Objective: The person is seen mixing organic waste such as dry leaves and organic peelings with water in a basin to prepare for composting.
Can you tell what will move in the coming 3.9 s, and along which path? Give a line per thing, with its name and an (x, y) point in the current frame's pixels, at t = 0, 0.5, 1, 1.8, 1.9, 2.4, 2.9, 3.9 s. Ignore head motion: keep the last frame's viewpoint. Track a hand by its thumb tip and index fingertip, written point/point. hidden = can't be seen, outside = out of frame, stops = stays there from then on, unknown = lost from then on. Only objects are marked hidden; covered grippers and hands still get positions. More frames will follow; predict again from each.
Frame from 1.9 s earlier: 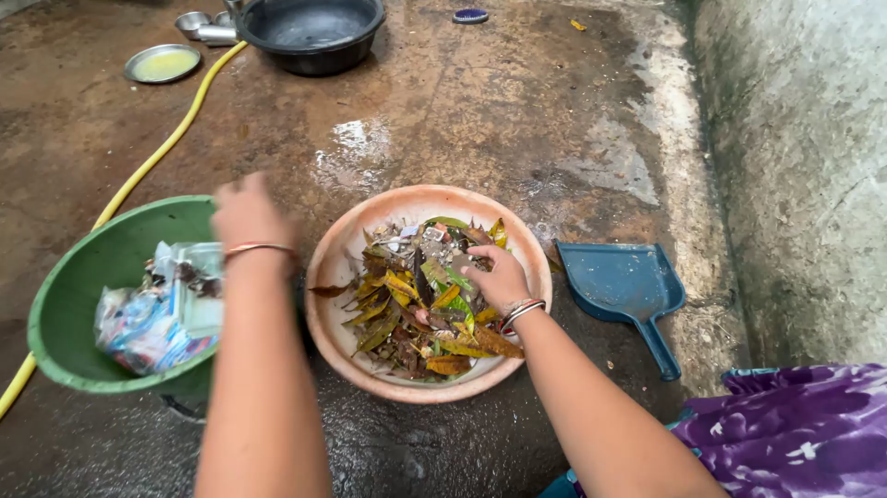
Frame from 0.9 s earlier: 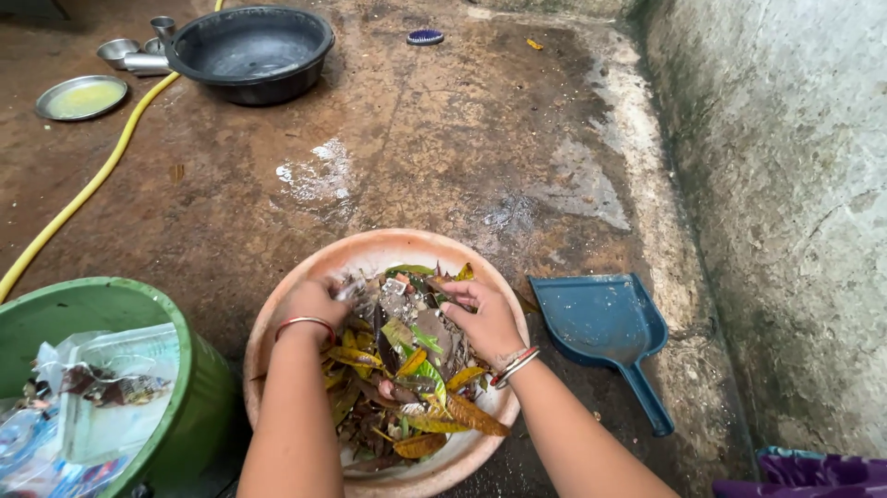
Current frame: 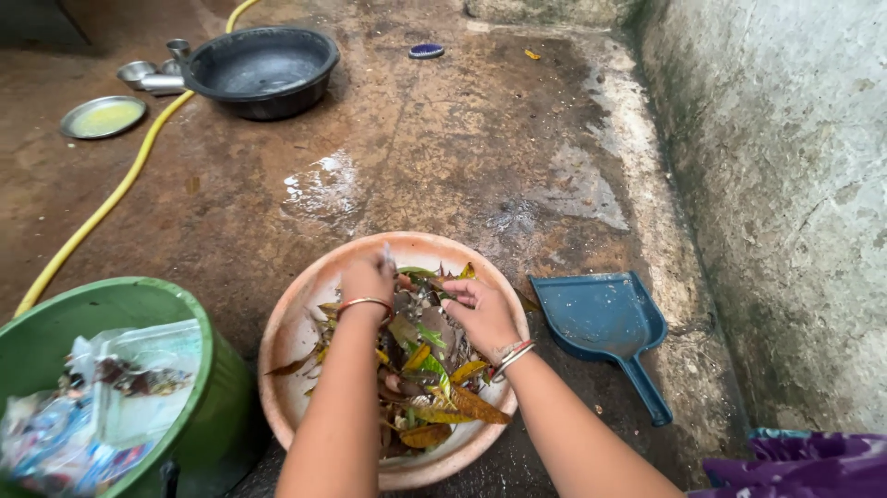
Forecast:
small clear plastic scrap: (387, 257) (59, 315) (59, 385) (60, 485) stops
pile of dry leaves and peelings: (416, 360) (382, 392) (382, 394) (418, 360) (414, 358) (403, 356) (413, 361) (397, 389)
left hand: (390, 264)/(391, 271) (83, 322)/(74, 316) (163, 312)/(160, 303) (423, 313)/(421, 287) (410, 325)/(407, 291) (359, 386)/(357, 384) (361, 319)/(349, 309) (396, 343)/(390, 324)
right hand: (445, 306)/(444, 288) (385, 329)/(383, 309) (401, 320)/(401, 306) (436, 343)/(434, 308) (440, 351)/(436, 315) (473, 337)/(480, 324) (486, 318)/(506, 282) (390, 321)/(386, 297)

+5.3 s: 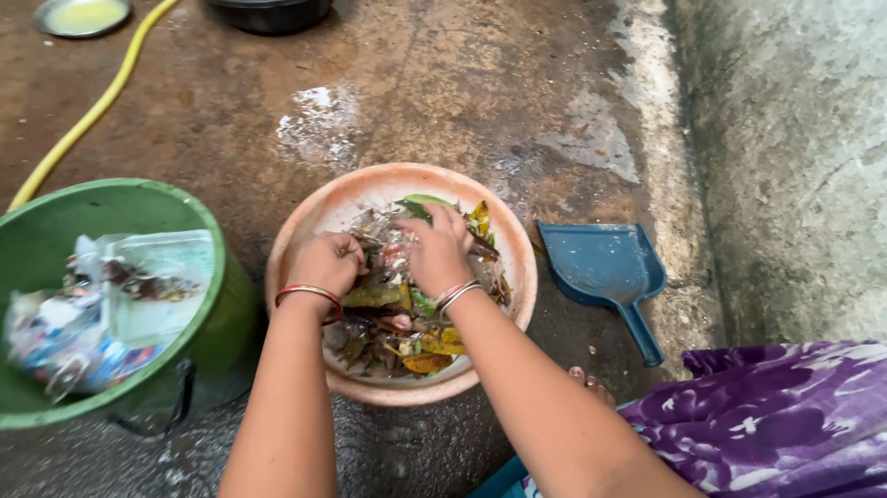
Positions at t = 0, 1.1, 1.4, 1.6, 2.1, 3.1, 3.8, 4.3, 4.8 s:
pile of dry leaves and peelings: (398, 295) (432, 326) stops
left hand: (355, 256)/(357, 258) (79, 279)/outside outside outside outside (47, 368)/outside outside outside outside
right hand: (411, 248)/(398, 227) (158, 314)/(145, 279) (17, 497)/outside outside outside/(60, 479) (69, 316)/(44, 226) (163, 271)/(181, 213) (166, 242)/(187, 191) (164, 285)/(169, 215)

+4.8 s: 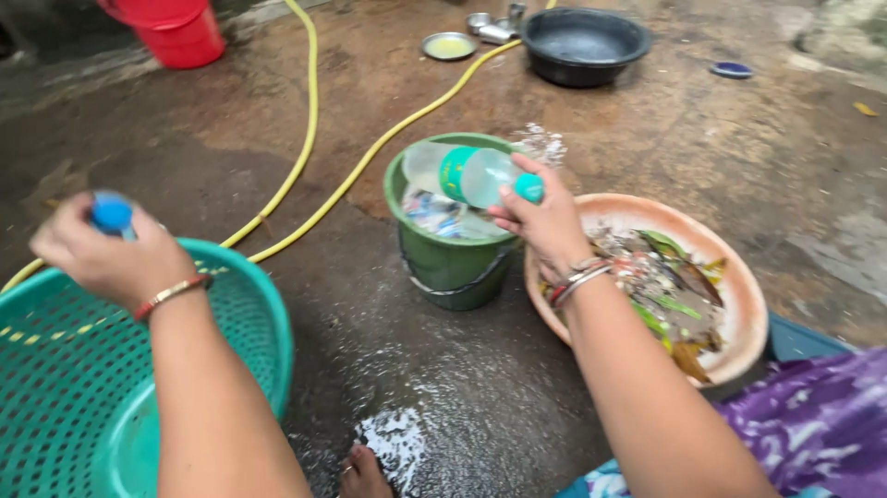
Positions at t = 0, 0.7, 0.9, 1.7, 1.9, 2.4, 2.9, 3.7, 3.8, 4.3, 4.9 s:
clear plastic bottle with green label: (464, 174) (667, 139) (710, 165) (793, 117) (791, 147) (822, 159) (810, 205) (781, 203) (776, 197) (759, 186) (793, 176)
clear plastic bottle with blue label: (114, 219) (582, 159) (626, 170) (774, 170) (766, 214) (802, 240) (818, 272) (796, 263) (800, 262) hidden hidden
brown cardboard piece: hidden hidden hidden (704, 316) (704, 316) (704, 316) (694, 310) (547, 167) (496, 155) (477, 209) (477, 209)
pile of dry leaves and peelings: (658, 295) (658, 295) (658, 295) (658, 295) (658, 295) (633, 311) (638, 304) (649, 309) (649, 309) (665, 312) (668, 313)
left hand: (130, 229)/(99, 209) (570, 202)/(561, 176) (615, 226)/(612, 203) (723, 182)/(710, 118) (711, 219)/(727, 180) (657, 313)/(653, 301) (652, 296)/(648, 292) (495, 158)/(491, 152) (469, 166)/(459, 148) (666, 303)/(662, 298) (630, 271)/(615, 272)
right hand: (504, 193)/(516, 159) (591, 192)/(599, 164) (625, 207)/(652, 185) (738, 169)/(767, 125) (737, 228)/(761, 185) (791, 249)/(812, 216) (808, 281)/(807, 250) (785, 274)/(781, 248) (784, 272)/(779, 248) (766, 263)/(752, 237) (788, 251)/(777, 226)

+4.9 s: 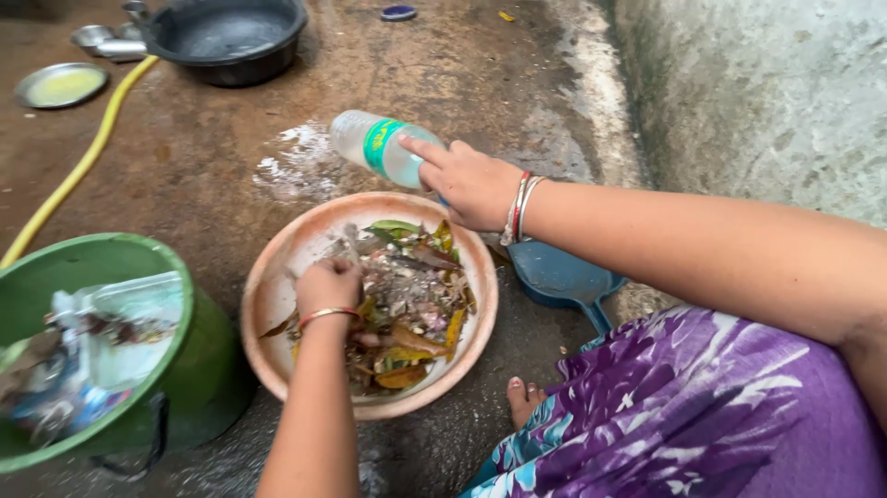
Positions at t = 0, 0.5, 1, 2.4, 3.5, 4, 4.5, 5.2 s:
clear plastic bottle with green label: (383, 147) (354, 160) (353, 167) (370, 175) (334, 168) (346, 168) (350, 165) (337, 184)
short thick wooden stick: (349, 249) (15, 276) (52, 372) stops
long thin twig: hidden hidden hidden hidden hidden (300, 288) (251, 240) hidden
pile of dry leaves and peelings: (395, 304) (381, 319) (383, 312) (388, 305) (384, 306) (370, 320) stops
left hand: (361, 268)/(351, 274) (76, 289)/(53, 301) (358, 340)/(333, 340) (329, 319)/(332, 318) (355, 336)/(341, 333) (265, 280)/(262, 277) (197, 251)/(192, 249) (247, 238)/(233, 222)
right hand: (449, 198)/(430, 180) (431, 215)/(408, 196) (429, 218)/(411, 201) (440, 216)/(420, 203) (405, 215)/(385, 194) (420, 216)/(399, 195) (426, 215)/(402, 194) (411, 230)/(387, 212)

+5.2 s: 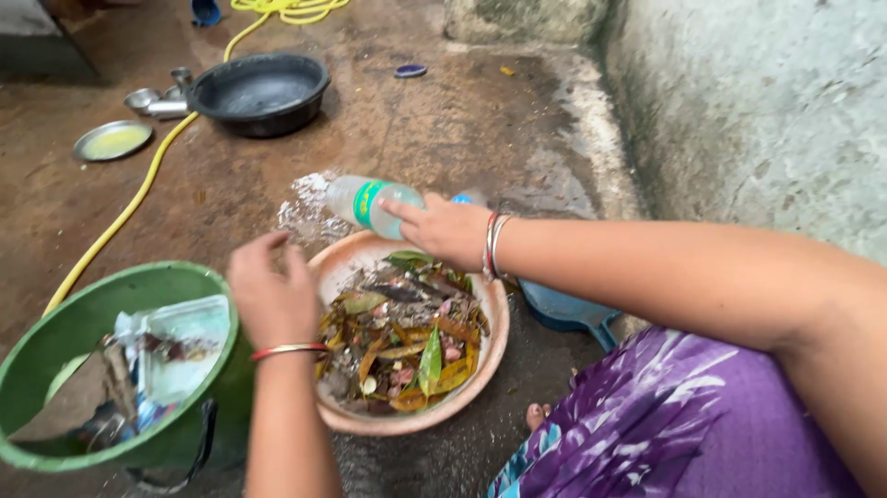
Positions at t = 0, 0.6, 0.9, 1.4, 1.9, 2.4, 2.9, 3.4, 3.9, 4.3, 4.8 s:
clear plastic bottle with green label: (370, 205) (335, 217) (375, 220) (439, 198) (458, 198) (465, 202) (465, 202) (444, 201) (437, 200) (433, 207) (438, 209)
clear plastic bottle with blue label: (466, 202) (449, 237) (441, 255) (524, 200) (549, 204) (552, 204) (556, 203) (529, 203) (525, 202) (521, 206) (525, 210)
pile of dry leaves and peelings: (399, 335) (399, 335) (399, 335) (399, 335) (389, 313) (401, 313) (401, 312) (396, 311) (390, 317) (386, 316) (396, 319)
left hand: (293, 250)/(282, 237) (415, 194)/(391, 173) (332, 216)/(300, 210) (351, 259)/(354, 260) (441, 305)/(432, 297) (379, 325)/(385, 309) (351, 302)/(338, 285) (406, 326)/(384, 294) (375, 348)/(378, 346) (429, 355)/(425, 350) (383, 299)/(386, 294)
right hand: (435, 245)/(414, 229) (431, 269)/(401, 214) (443, 262)/(425, 242) (500, 240)/(480, 220) (513, 235)/(501, 223) (521, 235)/(505, 226) (522, 236)/(504, 224) (498, 237)/(482, 220) (487, 237)/(476, 221) (488, 243)/(475, 227) (492, 245)/(480, 231)

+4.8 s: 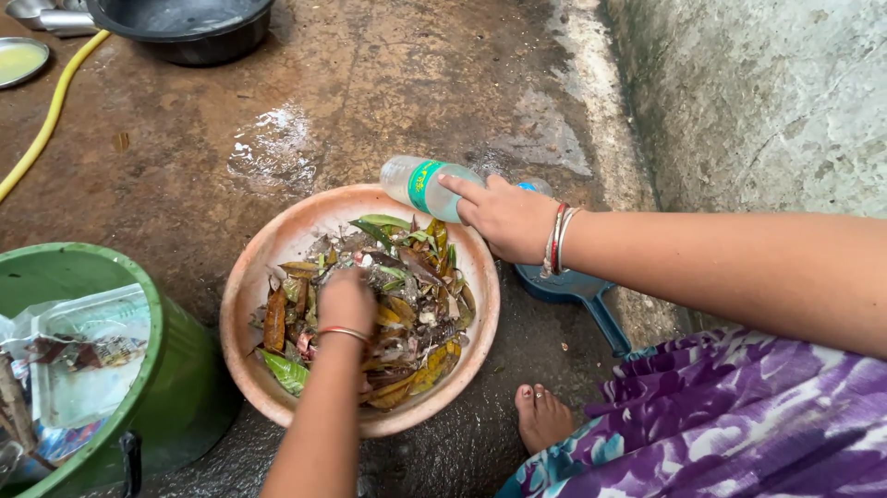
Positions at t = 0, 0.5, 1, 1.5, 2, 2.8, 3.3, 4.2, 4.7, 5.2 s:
clear plastic bottle with green label: (424, 185) (417, 180) (412, 176) (423, 181) (412, 164) (378, 163) (400, 163) (422, 168) (410, 160) (412, 173)
clear plastic bottle with blue label: (529, 188) (518, 183) (519, 180) (527, 185) (519, 173) (497, 172) (503, 165) (525, 170) (517, 169) (516, 176)
pile of dry leaves and peelings: (377, 310) (371, 312) (371, 312) (379, 308) (381, 315) (389, 331) (380, 309) (377, 308) stops
left hand: (362, 284)/(365, 277) (417, 308)/(401, 283) (405, 343)/(418, 318) (363, 291)/(373, 280) (348, 275)/(348, 270) (312, 254)/(287, 222) (395, 295)/(399, 271) (363, 298)/(362, 294) (294, 286)/(291, 281) (357, 290)/(362, 285)
right hand: (489, 230)/(475, 212) (482, 227)/(466, 208) (482, 223)/(462, 203) (491, 227)/(473, 208) (472, 220)/(462, 196) (450, 214)/(433, 198) (462, 212)/(452, 197) (482, 216)/(470, 202) (475, 212)/(463, 194) (476, 220)/(459, 201)

